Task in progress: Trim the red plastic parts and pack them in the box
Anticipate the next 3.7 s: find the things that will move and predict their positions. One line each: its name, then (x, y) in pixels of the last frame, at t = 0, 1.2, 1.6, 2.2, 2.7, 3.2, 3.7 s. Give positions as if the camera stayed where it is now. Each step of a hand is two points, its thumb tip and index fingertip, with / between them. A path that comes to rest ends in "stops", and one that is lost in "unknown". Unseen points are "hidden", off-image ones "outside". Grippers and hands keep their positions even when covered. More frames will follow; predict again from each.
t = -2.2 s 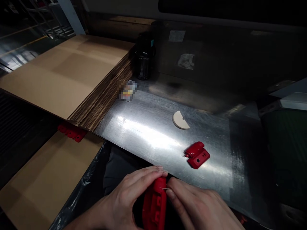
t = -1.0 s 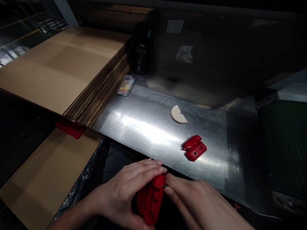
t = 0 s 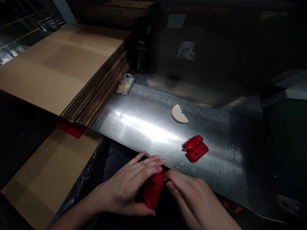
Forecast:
red plastic part: (153, 189) (154, 187) (149, 169) (139, 157) (135, 137) (134, 138) (131, 138)
white-handled trimming knife: (166, 180) hidden (238, 150) (231, 161) stops
beige semicircular pad: (179, 115) (179, 115) (179, 115) (177, 112) (155, 141) (150, 140) (147, 142)
left hand: (153, 213)/(162, 169) (153, 214)/(164, 167) (132, 171)/(154, 147) (126, 171)/(137, 136) (141, 146)/(127, 128) (141, 147)/(124, 130) (140, 146)/(123, 129)
right hand: (168, 181)/(167, 195) (178, 194)/(177, 207) (235, 149)/(230, 145) (172, 117)/(180, 113) (153, 148)/(152, 153) (150, 146)/(149, 149) (150, 145)/(148, 149)

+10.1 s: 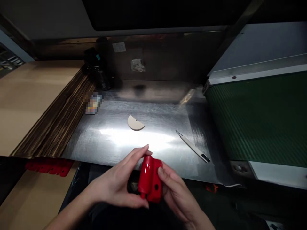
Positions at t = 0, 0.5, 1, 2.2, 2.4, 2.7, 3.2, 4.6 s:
red plastic part: (151, 179) (121, 183) (97, 187) (114, 191) (110, 206) (99, 215) (98, 216) (102, 215)
white-handled trimming knife: (193, 147) (182, 145) (177, 143) (145, 182) (136, 193) (119, 192) (115, 193) hidden
left hand: (146, 210)/(146, 148) (115, 219)/(122, 159) (80, 222)/(105, 163) outside/(118, 165) outside/(114, 175) outside/(98, 182) outside/(98, 183) outside/(104, 185)
right hand: (158, 165)/(148, 159) (168, 146)/(172, 149) (170, 141)/(174, 148) unknown

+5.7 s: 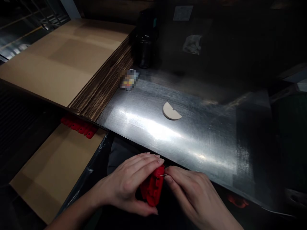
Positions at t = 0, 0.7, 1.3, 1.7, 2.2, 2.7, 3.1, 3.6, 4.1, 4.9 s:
red plastic part: (153, 186) (152, 186) (153, 185) (154, 178) (142, 142) (141, 138) (145, 139) (146, 140) (146, 139) (136, 149)
white-handled trimming knife: (164, 176) hidden hidden (181, 164) (195, 137) (199, 146) stops
beige semicircular pad: (171, 112) (171, 112) (171, 112) (171, 112) (171, 112) (170, 117) (163, 144) (164, 151) (163, 149) (173, 118)
left hand: (159, 218)/(163, 162) (159, 219)/(162, 162) (157, 217)/(165, 160) (155, 210)/(160, 153) (130, 138)/(143, 132) (139, 141)/(134, 129) (155, 149)/(138, 131) (157, 151)/(139, 132) (154, 150)/(139, 131) (124, 142)/(142, 135)
right hand: (166, 175)/(172, 191) (163, 175)/(169, 191) (163, 172)/(170, 191) (179, 161)/(176, 173) (191, 134)/(192, 128) (166, 120)/(169, 124) (159, 145)/(162, 152) (161, 148)/(162, 154) (160, 148)/(161, 154) (174, 155)/(179, 148)

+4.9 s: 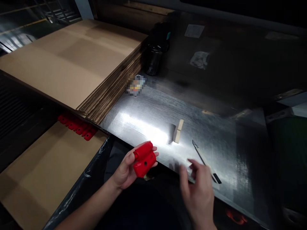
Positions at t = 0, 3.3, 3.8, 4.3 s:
red plastic part: (144, 159) (96, 143) (99, 141) hidden
left hand: (133, 152)/(150, 145) (97, 144)/(96, 145) (96, 144)/(92, 145) (120, 163)/(121, 163)

